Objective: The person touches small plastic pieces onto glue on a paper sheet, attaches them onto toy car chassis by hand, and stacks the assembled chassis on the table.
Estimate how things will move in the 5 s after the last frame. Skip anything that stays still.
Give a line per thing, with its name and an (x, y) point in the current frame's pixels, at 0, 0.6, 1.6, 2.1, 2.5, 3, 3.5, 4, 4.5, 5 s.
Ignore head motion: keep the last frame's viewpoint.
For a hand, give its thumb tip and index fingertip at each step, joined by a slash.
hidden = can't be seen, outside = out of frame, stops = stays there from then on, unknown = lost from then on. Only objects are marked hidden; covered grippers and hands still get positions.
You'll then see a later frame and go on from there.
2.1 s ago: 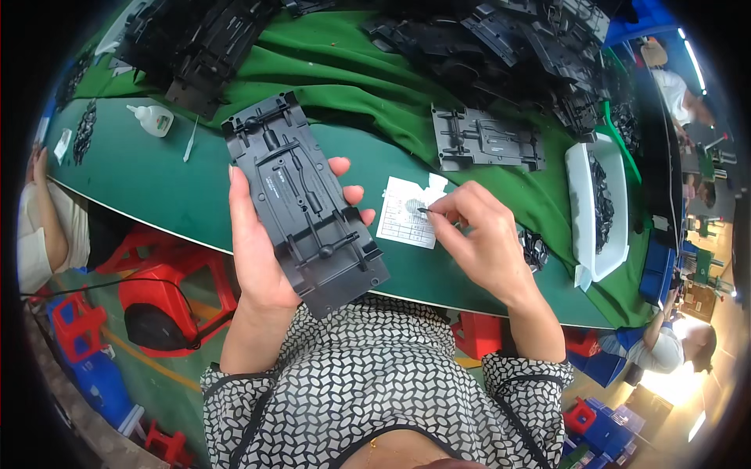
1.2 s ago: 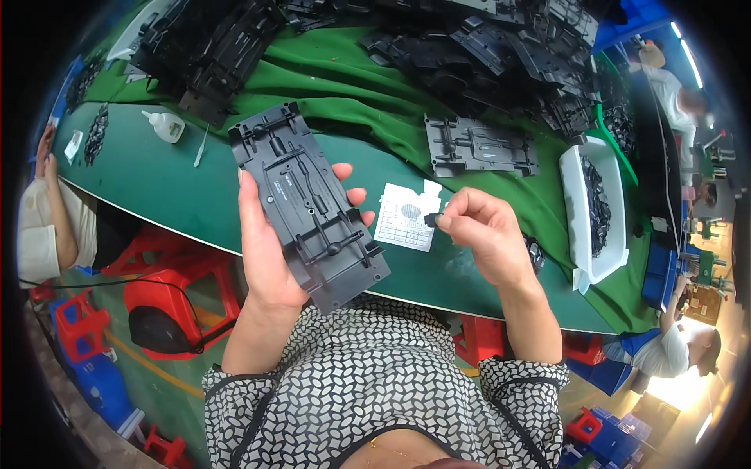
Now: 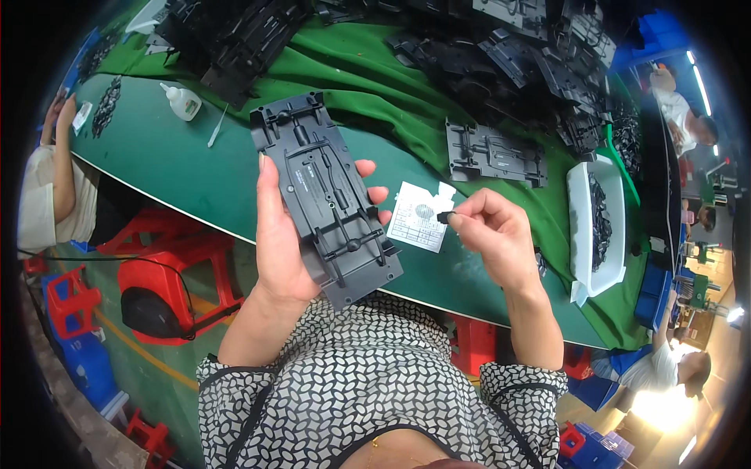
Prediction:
black toy car chassis: (325, 197) (338, 199) (353, 191) (358, 191) (330, 187) (342, 200) (335, 176) hidden outside outside
small black plastic piece: (445, 217) (460, 238) (371, 298) (366, 297) (361, 298) (371, 292) (366, 284) hidden hidden hidden
left hand: (262, 162)/(346, 145) (272, 156)/(361, 153) (298, 153)/(381, 156) (304, 157)/(390, 159) (277, 214)/(375, 146) (294, 279)/(384, 157) (297, 241)/(381, 156) unknown
right hand: (456, 220)/(459, 217) (462, 248)/(469, 242) (398, 313)/(382, 298) (395, 310)/(379, 302) (395, 300)/(389, 299) (381, 290)/(385, 303) (380, 291)/(376, 299) (445, 291)/(450, 294) (434, 299)/(435, 296) (425, 294)/(433, 292)

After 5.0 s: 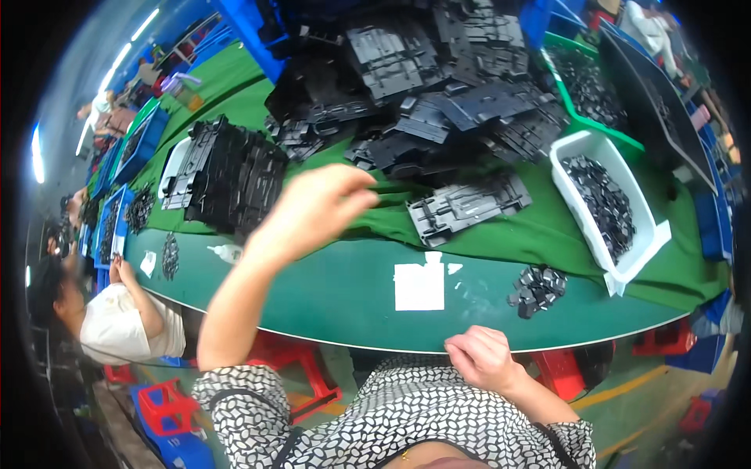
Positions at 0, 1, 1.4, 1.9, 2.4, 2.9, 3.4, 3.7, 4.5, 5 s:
black toy car chassis: (468, 208) (466, 223) (438, 297) (364, 281) (356, 296) (339, 290) stops
small black plastic piece: hidden hidden hidden hidden hidden (513, 301) (498, 293) (468, 293) (429, 283) (426, 279)
left hand: (366, 201)/(368, 183) (404, 265)/(407, 223) (357, 324)/(369, 281) (277, 336)/(313, 262) (286, 308)/(336, 254) (288, 293)/(332, 253) (293, 288)/(349, 254) (295, 288)/(357, 261) (298, 289)/(357, 260) (301, 288)/(362, 261)
right hand: (449, 346)/(453, 343) (497, 326)/(497, 323) (522, 289)/(517, 285) (420, 338)/(417, 302) (399, 366)/(392, 332) (523, 303)/(519, 295) (504, 297)/(500, 285) (476, 295)/(467, 280) (453, 293)/(437, 282) (440, 283)/(440, 277)

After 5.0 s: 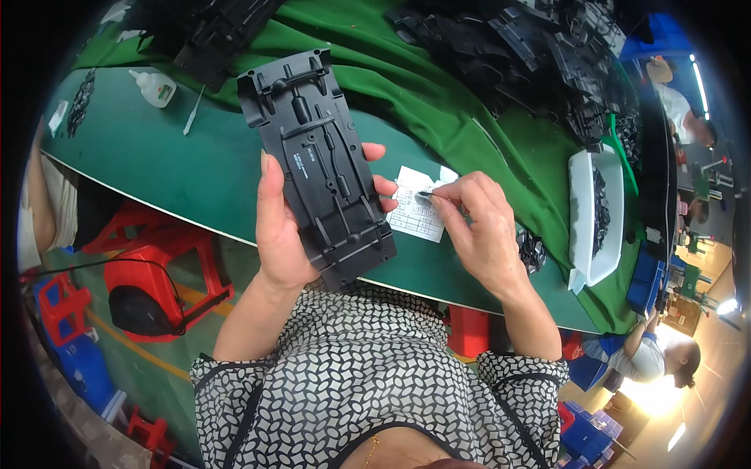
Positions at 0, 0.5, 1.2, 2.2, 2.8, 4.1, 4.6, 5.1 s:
black toy car chassis: (319, 169) (319, 170) (318, 172) (313, 179) (323, 180) (329, 183) stops
small black plastic piece: (424, 195) (427, 201) (448, 207) (424, 197) (441, 222) (432, 247) (400, 261) (396, 261)
left hand: (256, 153)/(361, 141) (250, 157)/(360, 138) (243, 152)/(363, 137) (246, 158)/(349, 134) (249, 158)/(358, 138) (254, 159)/(363, 138) (260, 160)/(381, 154) (255, 163)/(382, 157)
right hand: (438, 205)/(445, 199) (444, 215)/(446, 208) (464, 209)/(467, 217) (444, 220)/(438, 206) (454, 224)/(456, 227) (444, 252)/(444, 246) (426, 281)/(421, 265) (427, 282)/(416, 267)

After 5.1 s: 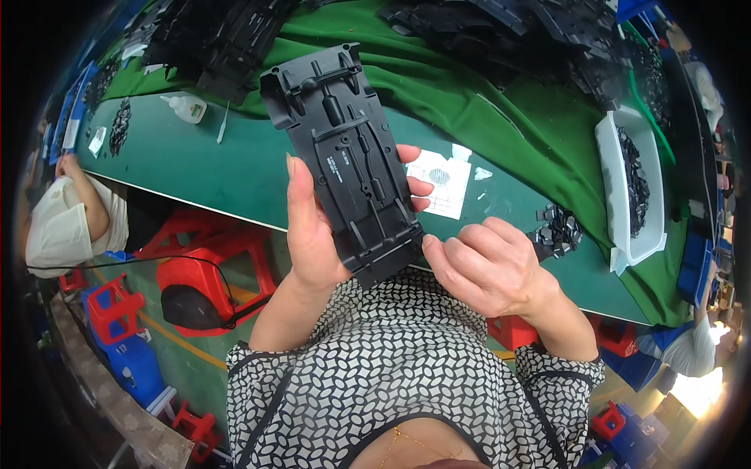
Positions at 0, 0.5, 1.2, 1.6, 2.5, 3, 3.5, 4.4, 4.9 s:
black toy car chassis: (345, 165) (330, 169) (336, 200) (329, 169) (334, 163) (321, 164) (327, 163) (328, 162) (337, 160)
small black plastic piece: hidden hidden hidden hidden (518, 207) (453, 174) (454, 179) (463, 182) (461, 171)
left hand: (276, 158)/(392, 142) (246, 190)/(370, 135) (244, 282)/(408, 187) (246, 184)/(341, 125) (259, 163)/(370, 124) (249, 170)/(361, 132) (251, 169)/(369, 136) (264, 155)/(366, 130) (275, 147)/(363, 118)
right hand: (451, 261)/(435, 243) (445, 252)/(446, 240) (428, 252)/(428, 266) (530, 237)/(531, 230) (527, 211)/(525, 201) (474, 190)/(468, 175) (468, 187)/(472, 180) (475, 179)/(480, 187) (473, 180)/(476, 175)

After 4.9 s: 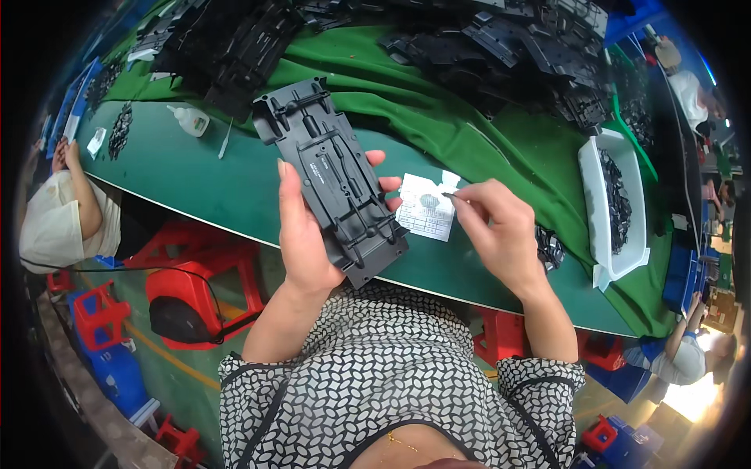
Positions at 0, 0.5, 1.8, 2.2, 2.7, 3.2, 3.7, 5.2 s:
black toy car chassis: (332, 182) (330, 185) (354, 183) (358, 182) (364, 181) (367, 180) (347, 173) (282, 50)
small black plastic piece: (448, 195) (435, 200) (403, 285) (379, 281) (376, 279) (374, 281) (363, 279) hidden
left hand: (275, 166)/(358, 143) (275, 169)/(356, 146) (305, 155)/(379, 145) (313, 158)/(387, 148) (322, 161)/(394, 150) (323, 164)/(399, 152) (298, 183)/(382, 148) (290, 70)/(295, 36)
right hand: (459, 204)/(462, 199) (457, 215)/(453, 204) (413, 282)/(411, 276) (404, 290)/(392, 280) (404, 291)/(392, 282) (402, 295)/(389, 285) (413, 285)/(416, 271) (458, 271)/(456, 275)

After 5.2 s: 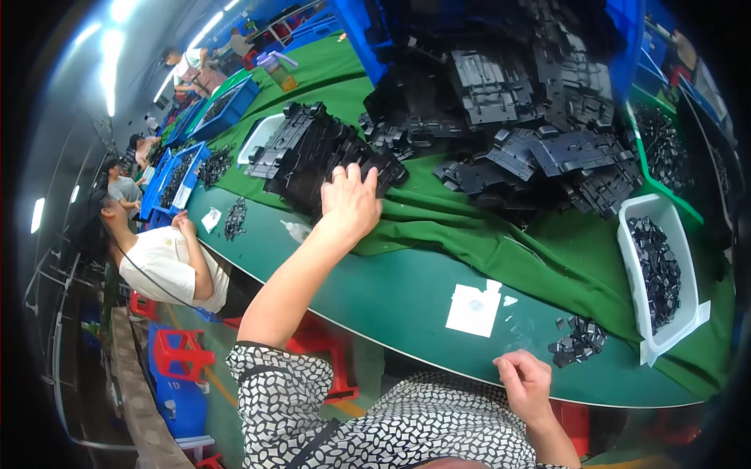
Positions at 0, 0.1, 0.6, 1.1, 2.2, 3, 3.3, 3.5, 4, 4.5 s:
black toy car chassis: hidden hidden hidden hidden (495, 203) (431, 321) (421, 304) (413, 304) (406, 302) (404, 300)
small black plastic piece: hidden hidden hidden hidden hidden hidden hidden (560, 317) (560, 312) (524, 309)
left hand: (372, 197)/(372, 169) (358, 197)/(365, 171) (356, 203)/(364, 166) (493, 172)/(492, 145) (427, 252)/(451, 254) (435, 349)/(451, 297) (379, 297)/(435, 274) (367, 292)/(429, 276) (369, 291)/(426, 275) (362, 289)/(425, 272)
right hand: (501, 360)/(500, 363) (499, 363)/(500, 364) (496, 364)/(499, 364) (494, 361)/(495, 360) (520, 339)/(508, 341) (511, 351)/(512, 337) (573, 332)/(571, 320) (573, 336)/(567, 318) (565, 317)/(569, 308) (533, 315)/(533, 307)

